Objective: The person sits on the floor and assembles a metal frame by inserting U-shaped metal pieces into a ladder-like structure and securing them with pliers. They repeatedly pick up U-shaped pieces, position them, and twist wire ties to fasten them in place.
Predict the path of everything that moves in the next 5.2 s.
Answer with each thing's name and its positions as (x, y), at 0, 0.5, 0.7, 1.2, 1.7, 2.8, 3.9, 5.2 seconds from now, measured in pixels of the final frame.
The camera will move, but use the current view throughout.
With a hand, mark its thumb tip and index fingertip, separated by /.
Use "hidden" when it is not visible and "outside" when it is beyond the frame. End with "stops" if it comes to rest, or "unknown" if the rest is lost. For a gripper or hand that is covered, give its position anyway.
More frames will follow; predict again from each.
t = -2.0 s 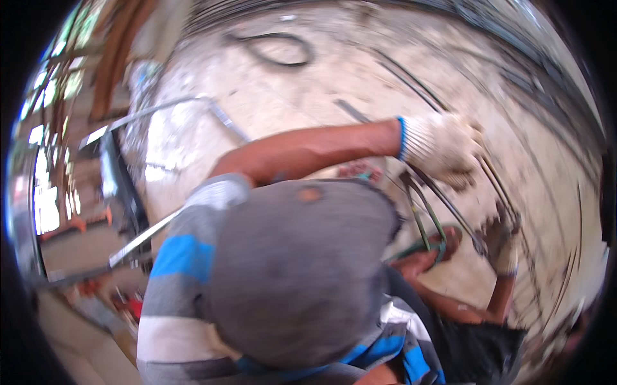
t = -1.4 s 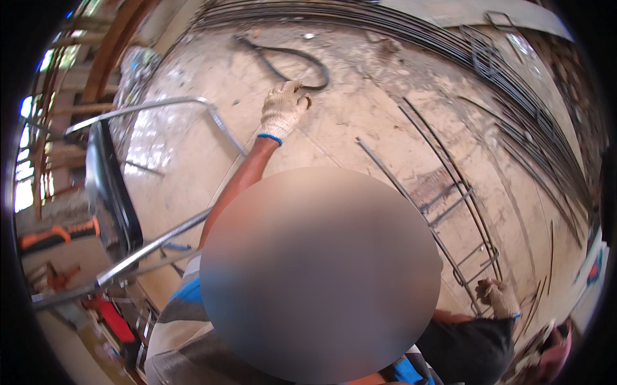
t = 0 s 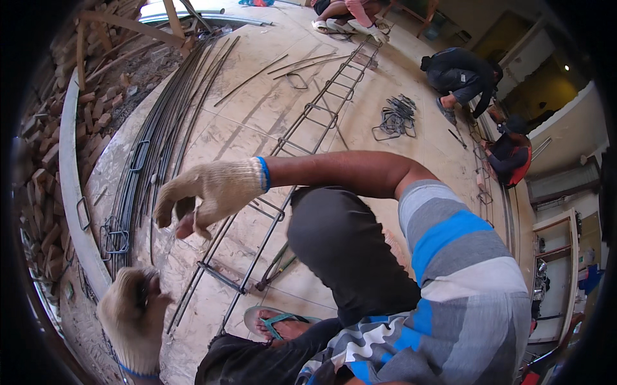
left hand: (153, 298)/(142, 289) (187, 198)/(177, 193) (173, 193)/(164, 192) (229, 240)/(203, 237) (261, 270)/(255, 278) (295, 289)/(288, 288) (304, 317)/(269, 307) (304, 90)/(318, 91)
right hand: (186, 242)/(169, 226) (219, 203)/(191, 186) (210, 191)/(186, 176) (255, 216)/(231, 221) (260, 246)/(246, 256) (293, 277)/(297, 282) (288, 207)/(282, 210) (359, 126)/(349, 140)

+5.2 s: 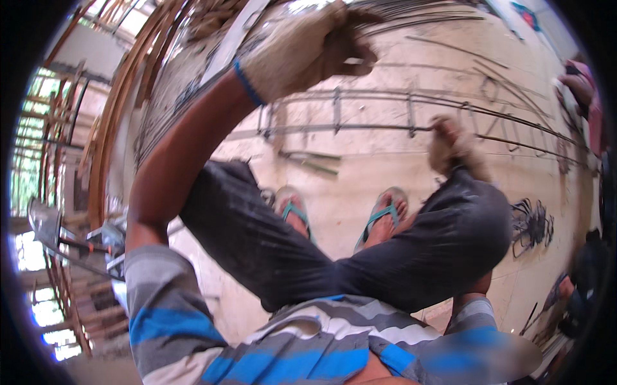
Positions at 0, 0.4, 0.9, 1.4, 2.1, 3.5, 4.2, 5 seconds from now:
thin strand of tie wire: hidden (355, 36) (378, 37) (400, 54) hidden (419, 65) (401, 56) (374, 68)
left hand: (336, 8)/(377, 28) (358, 18)/(387, 51) (368, 23)/(382, 50) (402, 77)/(398, 96) (348, 66)/(360, 60) (358, 40)/(368, 43) (374, 35)/(382, 46) (375, 44)/(381, 47)
right hand: (441, 123)/(424, 127) (405, 143)/(391, 149) (399, 149)/(389, 143) (418, 51)/(395, 32) (533, 76)/(529, 68) (476, 105)/(463, 98) (427, 86)/(410, 76) (370, 87)/(360, 89)

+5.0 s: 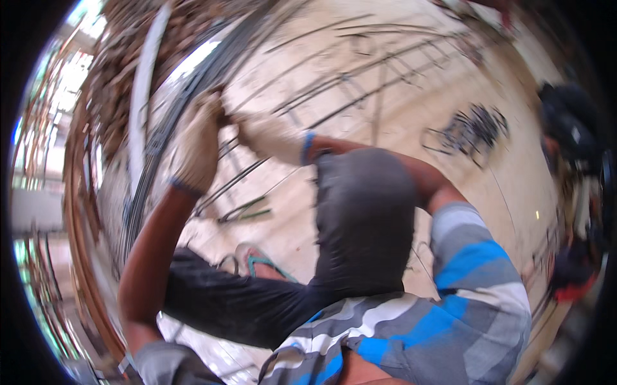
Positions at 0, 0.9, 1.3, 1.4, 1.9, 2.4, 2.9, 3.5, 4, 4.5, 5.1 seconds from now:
thin strand of tie wire: (228, 114) (244, 121) (281, 111) (287, 110) hidden hidden hidden hidden hidden hidden hidden
left hand: (210, 98)/(222, 93) (226, 91)/(239, 91) (268, 88)/(282, 89) (265, 83)/(283, 83) (274, 113)/(275, 112) (300, 99)/(300, 95) (290, 78)/(290, 72) (331, 54)/(328, 56) (375, 49)/(363, 47) (366, 63)/(356, 62) (373, 66)/(370, 56)
right hand: (237, 131)/(231, 137) (261, 144)/(240, 145) (296, 140)/(282, 138) (299, 129)/(295, 130) (420, 148)/(419, 145) (408, 141)/(408, 135) (384, 121)/(388, 121) (416, 126)/(419, 125) (457, 76)/(462, 74) (479, 71)/(485, 71) (479, 59)/(484, 68)

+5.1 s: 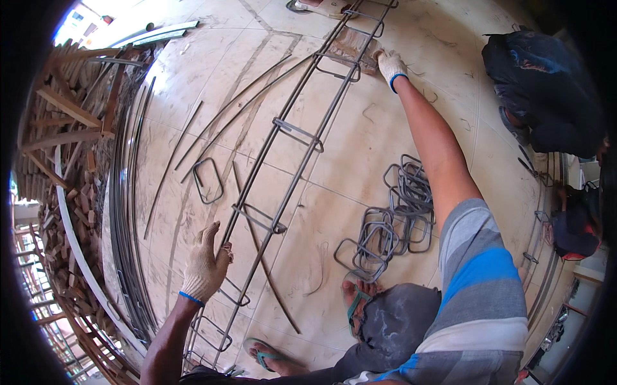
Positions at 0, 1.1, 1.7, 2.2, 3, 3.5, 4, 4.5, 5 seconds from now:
long rebar cage with stirrups: (275, 183) (273, 185) (278, 174) (266, 178) (271, 176) (270, 174) stops
reddish brick: (353, 47) (347, 51) (353, 51) (353, 53) (378, 106) (339, 97) (348, 105) (341, 73) (337, 77)
left hand: (223, 246)/(213, 226) (292, 126)/(294, 147) (307, 126)/(311, 147) (302, 126)/(306, 146) (304, 128)/(306, 147) (304, 127)/(308, 144) (299, 125)/(304, 143) (299, 126)/(303, 143) (313, 138)/(309, 151)
right hand: (373, 50)/(387, 53) (362, 54)/(364, 59) (359, 58)/(361, 60) (368, 64)/(382, 55) (381, 133)/(401, 127) (341, 127)/(357, 101) (348, 140)/(365, 109) (340, 97)/(351, 77) (332, 100)/(348, 82)

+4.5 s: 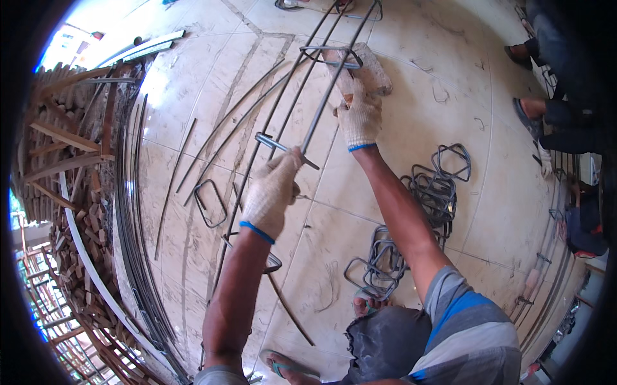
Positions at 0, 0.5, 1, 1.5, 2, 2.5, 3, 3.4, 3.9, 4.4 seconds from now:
long rebar cage with stirrups: (273, 183) (272, 187) (275, 199) (279, 187) stops
grey mortar-covered brick: (370, 70) (370, 70) (370, 70) (370, 70) (370, 70) (370, 70) (363, 70) (403, 100) (408, 123) (408, 123)
left hand: (299, 150)/(306, 165) (316, 161)/(313, 171) (316, 117)/(303, 137) (349, 95)/(341, 107) (341, 99)/(336, 100) (339, 91)/(338, 101) (292, 170)/(284, 131) (202, 263)/(189, 236) (192, 330)/(182, 314) (254, 324)/(212, 294)
right hand: (344, 102)/(355, 79) (336, 106)/(353, 84) (338, 113)/(353, 90) (339, 108)/(352, 98) (331, 104)/(347, 96) (345, 115)/(361, 90) (359, 92)/(376, 66) (389, 125)/(414, 105) (301, 180)/(295, 161) (256, 240)/(250, 223)

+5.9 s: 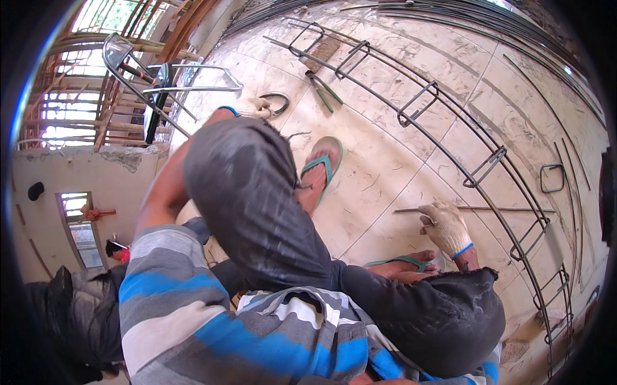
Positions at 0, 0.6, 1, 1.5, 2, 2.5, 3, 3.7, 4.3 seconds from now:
green-handled pliers: (323, 90) (323, 90) (331, 119) (342, 139) (327, 88) (332, 61) (323, 52) (329, 57) (322, 58)
left hand: (269, 112)/(266, 103) (320, 110)/(336, 91) (326, 135)/(345, 123) (347, 194)/(366, 190) (341, 102)/(344, 96) (357, 83)/(366, 85) (350, 82)/(364, 79) (347, 83)/(357, 83) (349, 86)/(367, 88)
right hand: (423, 226)/(422, 212) (412, 213)/(415, 202) (367, 170)/(375, 168) (374, 173)/(358, 180) (361, 142)/(370, 141) (368, 68)/(360, 67) (352, 54)/(341, 53) (351, 53)/(343, 53) (338, 79)/(330, 90)

